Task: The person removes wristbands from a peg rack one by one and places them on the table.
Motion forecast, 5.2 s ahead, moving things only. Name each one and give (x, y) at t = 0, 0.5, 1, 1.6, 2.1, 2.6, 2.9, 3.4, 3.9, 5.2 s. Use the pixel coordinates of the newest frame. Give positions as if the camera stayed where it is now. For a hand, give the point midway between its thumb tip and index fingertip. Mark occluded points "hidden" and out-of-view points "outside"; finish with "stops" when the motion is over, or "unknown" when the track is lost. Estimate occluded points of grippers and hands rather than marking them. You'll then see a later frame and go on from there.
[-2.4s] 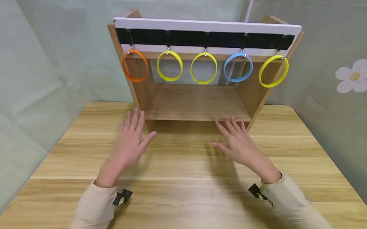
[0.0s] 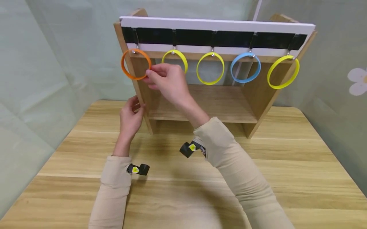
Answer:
orange wristband: (136, 64) (130, 53) (141, 81) (171, 112) (205, 120) (218, 132) (222, 139) (223, 142) (223, 146) (223, 145)
right hand: (139, 71) (136, 62) (149, 87) (177, 115) (209, 121) (220, 134) (226, 139) (226, 144) (226, 146) (207, 104)

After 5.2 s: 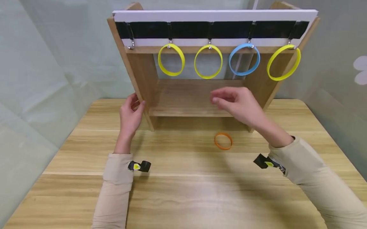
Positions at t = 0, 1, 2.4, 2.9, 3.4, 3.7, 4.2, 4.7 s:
yellow wristband: (171, 60) (171, 61) (166, 70) (189, 103) (206, 117) (214, 123) (226, 128) (241, 136)
right hand: (206, 99) (169, 71) (170, 77) (191, 106) (209, 116) (217, 120) (228, 128) (243, 136)

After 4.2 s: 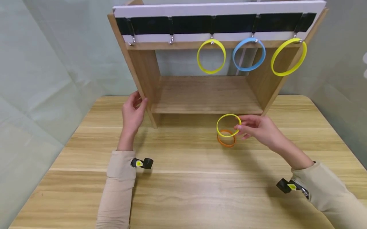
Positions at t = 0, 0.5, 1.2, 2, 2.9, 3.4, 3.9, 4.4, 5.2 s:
yellow wristband: (229, 125) (244, 134) (246, 140) stops
yellow wristband: (212, 57) (212, 57) (212, 57) (212, 57) (212, 57) (212, 57) (211, 56) (207, 56) (203, 42)
right hand: (231, 125) (246, 133) (248, 140) (249, 136) (232, 102) (217, 80) (207, 72) (203, 69) (202, 58)

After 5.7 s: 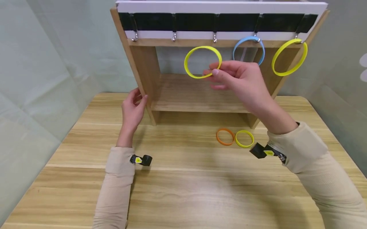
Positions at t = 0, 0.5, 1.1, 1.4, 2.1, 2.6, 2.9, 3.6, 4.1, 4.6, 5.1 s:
yellow wristband: (203, 62) (208, 90) (229, 110) (238, 120) (261, 133) (265, 139) stops
right hand: (204, 71) (210, 93) (232, 108) (241, 118) (264, 130) (269, 136) (268, 137) (263, 129) (260, 110) (252, 82) (244, 66)

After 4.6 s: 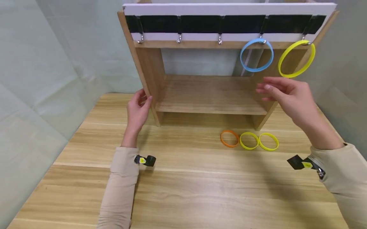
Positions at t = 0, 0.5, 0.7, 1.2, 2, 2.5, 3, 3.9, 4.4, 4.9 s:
blue wristband: (257, 55) (257, 55) (257, 55) (253, 49) (240, 68) (233, 102) (232, 128) (232, 160) stops
right hand: (257, 83) (250, 67) (250, 67) (254, 54) (243, 72) (235, 103) (234, 128) (233, 155) stops

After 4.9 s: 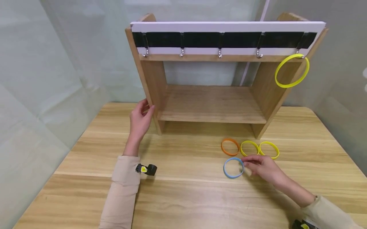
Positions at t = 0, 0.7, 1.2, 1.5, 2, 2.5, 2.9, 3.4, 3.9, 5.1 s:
yellow wristband: (292, 71) (292, 71) (292, 71) (292, 71) (292, 71) (294, 64) (292, 66) (270, 98) (259, 129) (259, 165)
right hand: (237, 163) (261, 123) (275, 97) (279, 89) (284, 85) (292, 78) (291, 79) (272, 104) (263, 130) (263, 164)

